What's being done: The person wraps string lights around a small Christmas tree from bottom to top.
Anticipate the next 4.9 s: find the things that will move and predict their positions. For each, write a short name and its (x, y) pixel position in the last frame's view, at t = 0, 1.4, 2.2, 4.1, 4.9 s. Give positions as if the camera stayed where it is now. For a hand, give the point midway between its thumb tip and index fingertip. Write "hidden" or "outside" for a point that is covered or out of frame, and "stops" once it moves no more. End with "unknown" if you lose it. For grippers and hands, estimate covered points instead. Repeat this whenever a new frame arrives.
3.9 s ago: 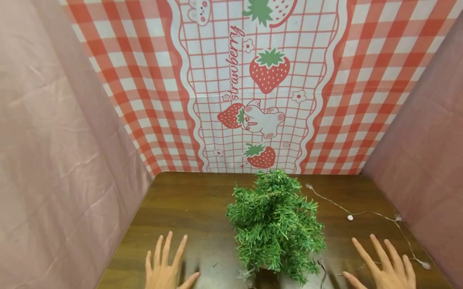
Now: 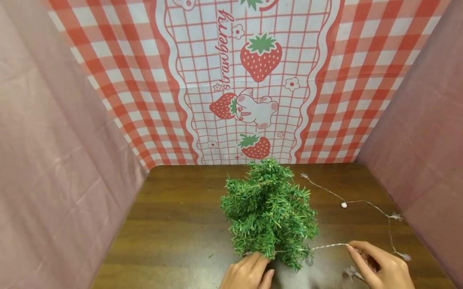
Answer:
star string lights: (329, 246) (335, 240) (332, 232) (360, 253) (361, 250)
left hand: (275, 266) (257, 260) unknown
right hand: (351, 246) (362, 237) (350, 234) (428, 244) (412, 217)

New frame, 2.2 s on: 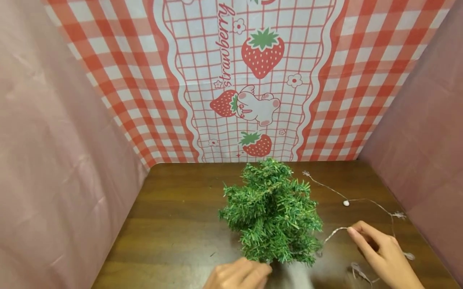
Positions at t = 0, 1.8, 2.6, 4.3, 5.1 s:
star string lights: (335, 231) (366, 255) (368, 251) hidden (348, 198)
right hand: (353, 235) (434, 245) (418, 217) unknown

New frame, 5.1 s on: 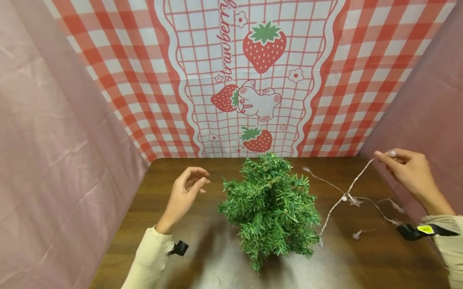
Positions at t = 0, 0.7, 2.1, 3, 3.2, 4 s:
star string lights: (347, 194) (336, 192) (308, 174) stops
left hand: (210, 176) (231, 164) (273, 152) (265, 152) (263, 153) (255, 157)
right hand: (381, 159) (359, 157) (300, 145) (280, 154) (288, 160) (311, 165)

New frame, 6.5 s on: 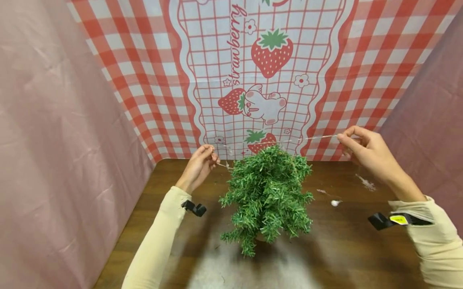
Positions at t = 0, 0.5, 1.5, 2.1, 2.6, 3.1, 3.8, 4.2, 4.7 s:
star string lights: (289, 140) (289, 135) (255, 185) (241, 235) (242, 250) (256, 264) (291, 249) (309, 236) (320, 228)
left hand: (218, 149) (213, 147) (197, 174) (198, 191) (204, 198) (213, 208) (217, 221) (223, 228) (232, 234)
right hand: (343, 142) (349, 128) (340, 194) (304, 261) (299, 278) (323, 279) (372, 249) (386, 235) (396, 221)

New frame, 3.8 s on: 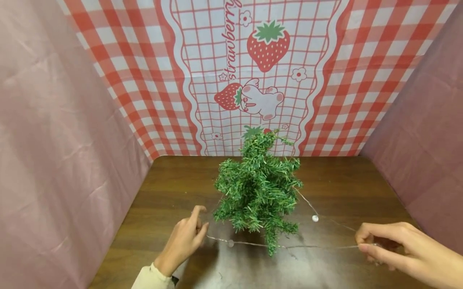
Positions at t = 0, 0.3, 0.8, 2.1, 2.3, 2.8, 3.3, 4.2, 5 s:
star string lights: (286, 246) (304, 233) (315, 225) (343, 216) (351, 208) (355, 190) (353, 186) (344, 183) (325, 184)
left hand: (213, 218) (218, 225) (226, 231) (261, 242) (262, 242) (263, 242) (259, 245) (220, 198) (246, 153)
right hand: (367, 246) (382, 232) (393, 217) unknown

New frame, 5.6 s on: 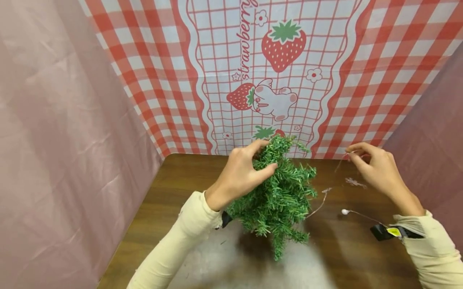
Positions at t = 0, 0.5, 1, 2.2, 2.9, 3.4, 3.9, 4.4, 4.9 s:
star string lights: (327, 190) (333, 163) (330, 158) (301, 153) (291, 142) (299, 140) (296, 135) (284, 140) (278, 143)
small green Christmas tree: (274, 195) (285, 214) (279, 214) stops
left hand: (278, 153) (287, 168) (271, 149) (297, 147) (294, 147) (288, 140) (278, 136) (262, 140) (250, 141)
right hand: (352, 151) (343, 147) (334, 144) (305, 122) (298, 132) (318, 138) (328, 145) (326, 148) (318, 152)

